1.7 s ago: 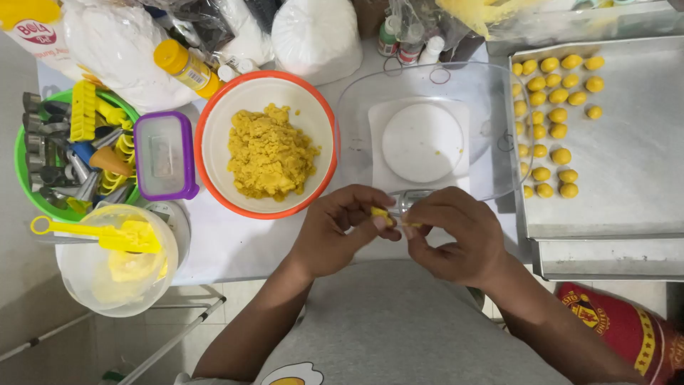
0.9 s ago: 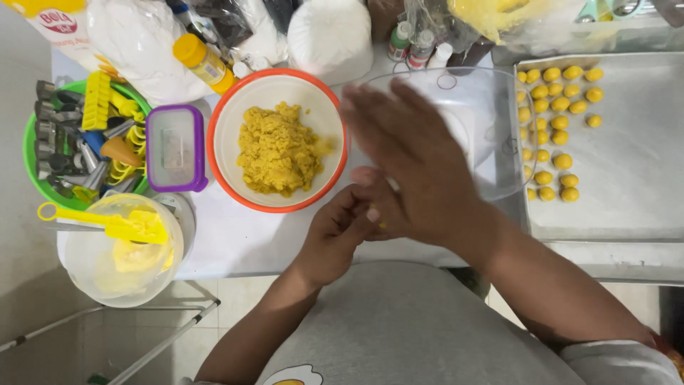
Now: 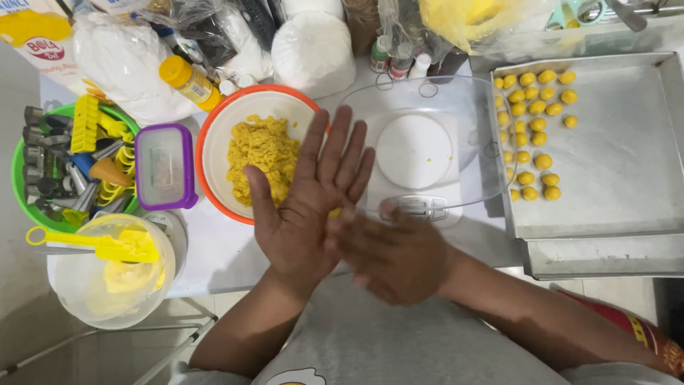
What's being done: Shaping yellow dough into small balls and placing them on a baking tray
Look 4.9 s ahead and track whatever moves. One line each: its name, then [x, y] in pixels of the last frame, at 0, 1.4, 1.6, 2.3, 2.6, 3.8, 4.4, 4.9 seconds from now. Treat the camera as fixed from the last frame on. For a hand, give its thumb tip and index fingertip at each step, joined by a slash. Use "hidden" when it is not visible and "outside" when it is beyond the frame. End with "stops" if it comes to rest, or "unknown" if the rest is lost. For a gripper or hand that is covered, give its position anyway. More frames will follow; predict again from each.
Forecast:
small yellow dough ball: [335, 214] hidden [343, 223] [344, 220] [356, 216] [419, 141] [413, 153] [413, 153]
left hand: [251, 171]/[324, 112] [328, 166]/[406, 141] [255, 156]/[327, 93] [253, 150]/[334, 94] [284, 156]/[363, 117] [273, 161]/[271, 143] [273, 172]/[261, 150] [291, 147]/[280, 129]
right hand: [359, 276]/[331, 240] [366, 256]/[341, 213] [372, 278]/[341, 243] [384, 255]/[356, 221] [386, 236]/[363, 201] [421, 145]/[420, 135] [456, 224]/[449, 224] [446, 240]/[442, 238]

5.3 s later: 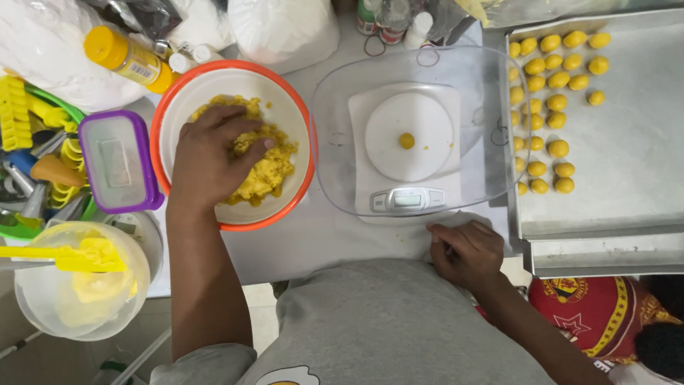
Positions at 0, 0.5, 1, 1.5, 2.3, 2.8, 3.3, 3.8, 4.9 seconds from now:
small yellow dough ball: hidden hidden hidden hidden [219, 141] [217, 151] [214, 164] [215, 174] [334, 239]
left hand: [269, 142]/[261, 125] [255, 126]/[250, 119] [252, 119]/[234, 112] [250, 113]/[225, 120] [240, 138]/[221, 132] [230, 158]/[216, 136] [220, 178]/[212, 159] [220, 188]/[212, 164] [329, 251]/[326, 225]
right hand: [434, 232]/[430, 229] [440, 230]/[433, 229] [439, 229]/[432, 227] [440, 229]/[431, 227] [442, 229]/[433, 227] [443, 229]/[433, 227] [442, 228]/[434, 228] [442, 229]/[435, 230] [405, 263]/[394, 253]

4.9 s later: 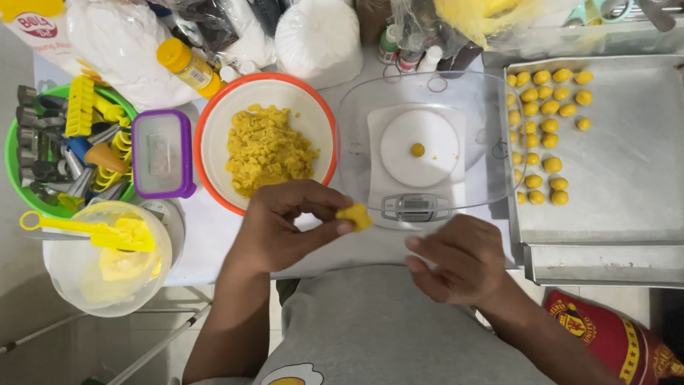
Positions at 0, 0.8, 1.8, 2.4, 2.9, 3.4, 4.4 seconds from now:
small yellow dough ball: [418, 150] [418, 150] [418, 150] [418, 150] [422, 149] [427, 148] [605, 161]
small yellow dough ball: [355, 217] [383, 237] [393, 245] [367, 238] [359, 244] [364, 244] [384, 248]
left hand: [349, 228]/[349, 203] [390, 253]/[389, 222] [269, 170]/[250, 145] [378, 244]/[388, 229] [370, 250]/[380, 244] [376, 249]/[384, 244] [400, 256]/[402, 254]
right hand: [416, 248]/[407, 235] [396, 247]/[394, 229] [397, 256]/[396, 237] [398, 241]/[386, 211] [422, 164]/[416, 152] [430, 156]/[429, 142] [597, 161]/[608, 161]

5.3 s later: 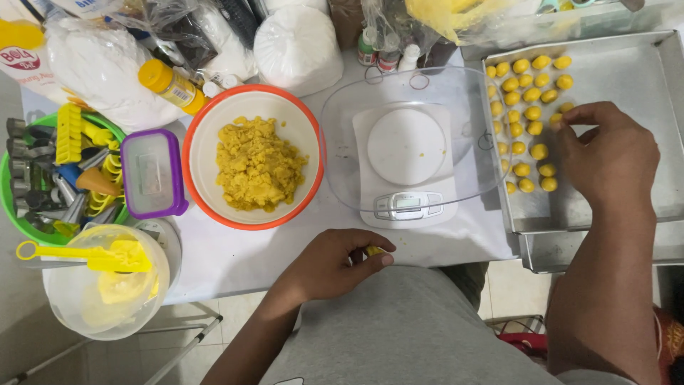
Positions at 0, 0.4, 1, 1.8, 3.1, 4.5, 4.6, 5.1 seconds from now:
small yellow dough ball: [374, 251] [372, 251] [374, 250] hidden hidden hidden [351, 259] [326, 285]
left hand: [389, 258]/[391, 254] [388, 258]/[391, 254] [389, 257]/[393, 252] [385, 252]/[376, 265] [355, 257]/[388, 190] [318, 256]/[368, 188] [273, 256]/[324, 174] [224, 255]/[272, 165]
right hand: [564, 128]/[569, 121] [555, 126]/[563, 123] [574, 135]/[571, 99] [585, 121]/[585, 101] [381, 307]/[366, 285] [379, 294]/[367, 253] [374, 289]/[354, 252] [364, 332]/[329, 312]

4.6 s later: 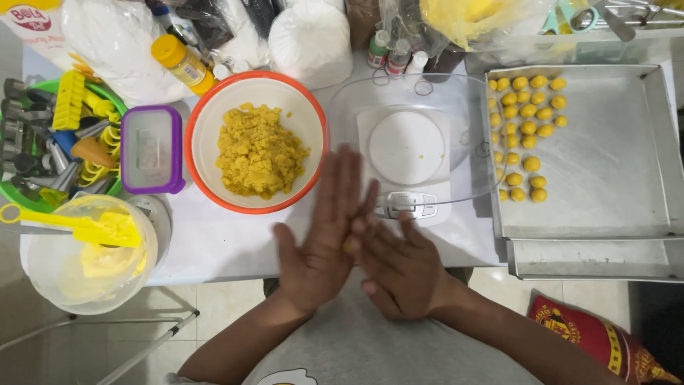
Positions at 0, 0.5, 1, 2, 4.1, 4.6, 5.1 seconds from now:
small yellow dough ball: [349, 245] [323, 269] [329, 262] [340, 249] [339, 250] [317, 218] [320, 215]
left hand: [277, 229]/[333, 156] [226, 227]/[281, 145] [283, 221]/[356, 167] [250, 218]/[323, 156] [305, 211]/[340, 217] [255, 173]/[310, 176] [241, 174]/[320, 136]
right hand: [367, 281]/[351, 241] [354, 321]/[322, 299] [346, 297]/[324, 271] [359, 298]/[338, 253] unknown

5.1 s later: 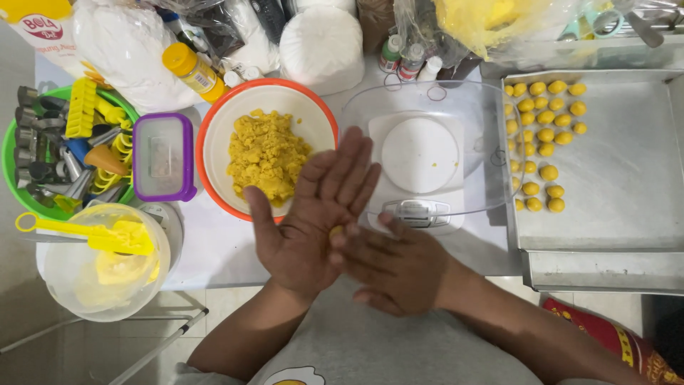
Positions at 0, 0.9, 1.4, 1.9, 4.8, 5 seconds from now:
small yellow dough ball: [337, 232] [340, 217] hidden hidden [366, 262] [362, 259]
left hand: [259, 193]/[340, 155] [242, 184]/[329, 130] [276, 179]/[364, 138] [260, 180]/[346, 121] [355, 207]/[374, 224] [324, 192]/[362, 211]
right hand: [355, 298]/[334, 258] [353, 266]/[341, 221] [350, 258]/[341, 210] [348, 275]/[333, 236] outside/[387, 376] [381, 288]/[373, 280]

